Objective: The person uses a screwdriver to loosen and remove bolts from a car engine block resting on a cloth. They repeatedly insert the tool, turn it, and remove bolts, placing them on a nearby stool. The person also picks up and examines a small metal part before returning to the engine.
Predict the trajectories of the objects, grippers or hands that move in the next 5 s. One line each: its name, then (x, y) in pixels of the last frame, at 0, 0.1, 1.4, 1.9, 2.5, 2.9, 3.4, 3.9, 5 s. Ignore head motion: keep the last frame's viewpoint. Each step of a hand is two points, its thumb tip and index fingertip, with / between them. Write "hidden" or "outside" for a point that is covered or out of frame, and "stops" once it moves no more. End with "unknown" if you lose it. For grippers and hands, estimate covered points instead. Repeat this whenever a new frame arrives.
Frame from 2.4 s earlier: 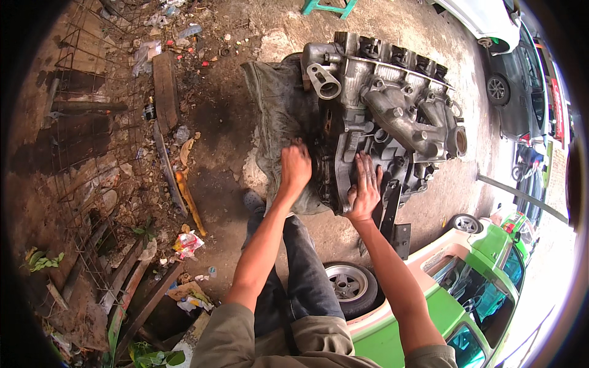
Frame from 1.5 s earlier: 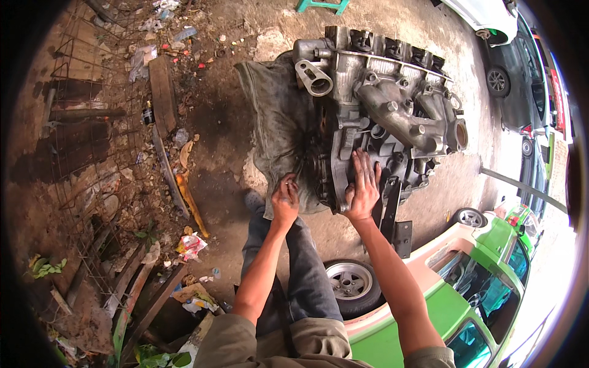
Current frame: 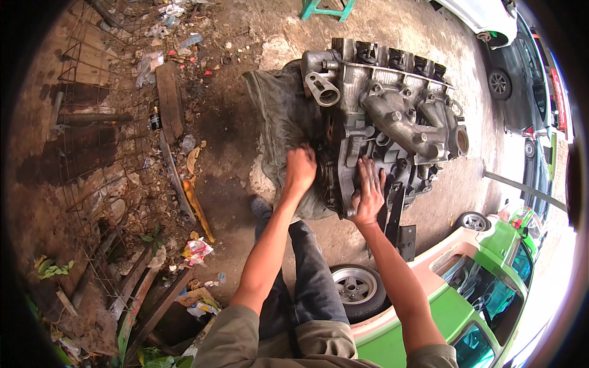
thin metal wrench: (308, 155) (307, 157) (298, 160) (300, 148) (304, 147) (307, 149) (304, 148) (309, 148) (298, 183)
left hand: (309, 148)/(307, 154) (308, 149)/(309, 157) (292, 154)/(294, 155) (297, 137)/(292, 134) (300, 134)/(298, 136) (303, 142)/(304, 143) (301, 142)/(301, 144) (307, 146)/(307, 145) (292, 181)/(294, 180)

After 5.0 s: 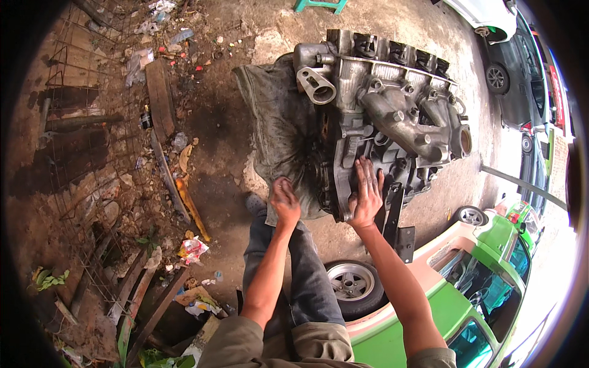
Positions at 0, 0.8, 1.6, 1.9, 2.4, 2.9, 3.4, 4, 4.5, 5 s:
thin metal wrench: (293, 182) (298, 148) (303, 171) (288, 155) (294, 151) (299, 145) (303, 170) (291, 156) (292, 150) (296, 152)
left hand: (286, 181)/(288, 179) (295, 135)/(294, 139) (303, 169)/(305, 170) (283, 142)/(285, 147) (283, 135)/(284, 138) (297, 133)/(296, 138) (304, 165)/(304, 165) (288, 149)/(289, 152) (284, 134)/(288, 140) (290, 132)/(292, 138)

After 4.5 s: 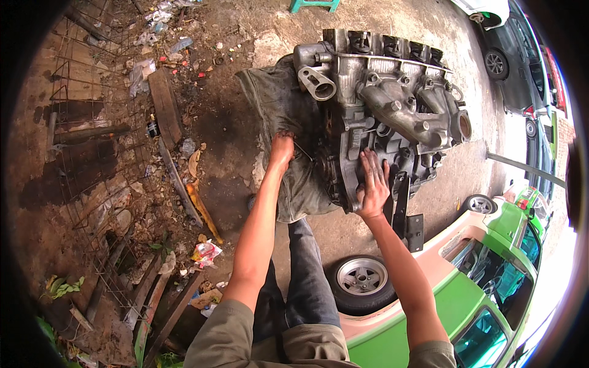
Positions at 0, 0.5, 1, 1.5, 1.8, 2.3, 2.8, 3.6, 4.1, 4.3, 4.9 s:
thin metal wrench: (299, 148) (303, 150) (314, 175) (298, 156) (297, 151) (300, 148) (305, 148) (310, 151) (303, 178) (296, 162) (305, 149)
left hand: (290, 133)/(294, 138) (296, 131)/(298, 136) (317, 185)/(318, 185) (295, 150)/(296, 150) (288, 135)/(293, 145) (295, 135)/(295, 146) (302, 134)/(301, 137) (310, 144)/(309, 148) (300, 178)/(301, 173) (288, 157)/(290, 156) (300, 132)/(300, 138)

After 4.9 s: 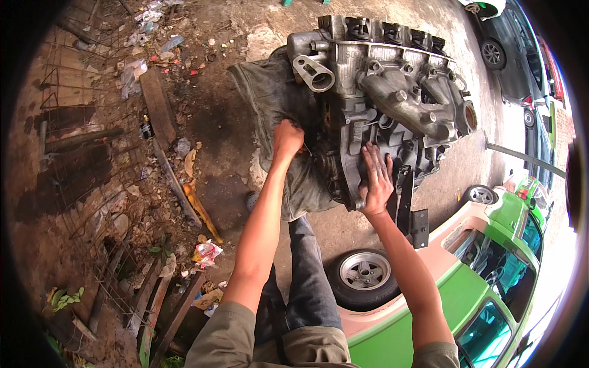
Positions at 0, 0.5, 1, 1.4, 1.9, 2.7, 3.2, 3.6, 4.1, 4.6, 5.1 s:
thin metal wrench: (303, 144) (309, 173) (295, 150) (301, 147) (308, 160) (303, 145) (305, 145) (311, 170) (310, 173) (305, 180) (300, 154)
left hand: (297, 126)/(297, 133) (311, 178)/(312, 174) (287, 139)/(292, 143) (295, 132)/(300, 140) (307, 154)/(307, 155) (299, 131)/(301, 138) (306, 140)/(306, 146) (318, 173)/(315, 168) (314, 185)/(313, 169) (309, 182)/(308, 170) (302, 148)/(301, 148)

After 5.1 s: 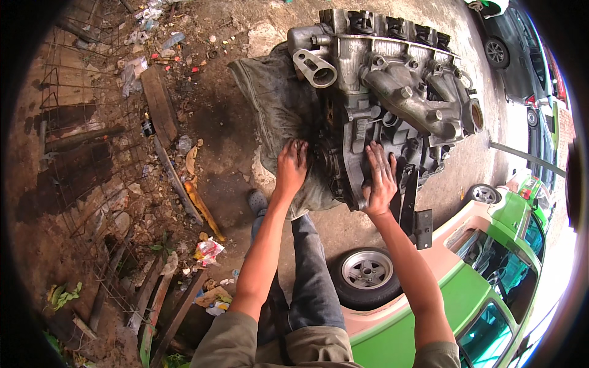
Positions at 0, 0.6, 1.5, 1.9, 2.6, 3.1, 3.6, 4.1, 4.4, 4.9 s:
thin metal wrench: (302, 152) (300, 137) (299, 138) (298, 134) (304, 137) (305, 138) (308, 138) (313, 141) (315, 149) (316, 151)
left hand: (304, 146)/(303, 146) (299, 128)/(301, 137) (299, 131)/(304, 133) (300, 128)/(298, 128) (303, 130)/(306, 133) (308, 131)/(306, 138) (317, 132)/(311, 131) (327, 132)/(308, 131) (332, 144)/(310, 135) (333, 149)/(308, 137)

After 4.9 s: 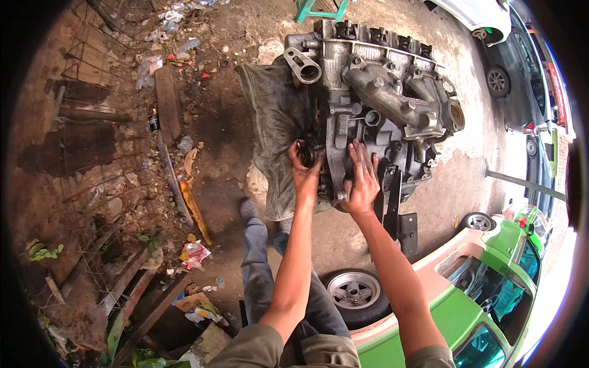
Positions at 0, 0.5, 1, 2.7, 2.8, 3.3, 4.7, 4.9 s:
thin metal wrench: (306, 154) (307, 157) (295, 152) (387, 229) (412, 229) (448, 168) (420, 4) outside
left hand: (321, 152)/(300, 140) (322, 158)/(301, 146) (296, 151)/(296, 146) (390, 235)/(390, 230) (412, 234)/(412, 230) (448, 170)/(449, 168) (425, 8)/(425, 9) outside
right hand: (348, 181)/(353, 144) (349, 181)/(353, 146) (348, 181)/(352, 145) (442, 224)/(433, 216) (454, 218)/(444, 211) (478, 169)/(469, 163) (442, 10)/(435, 8) outside

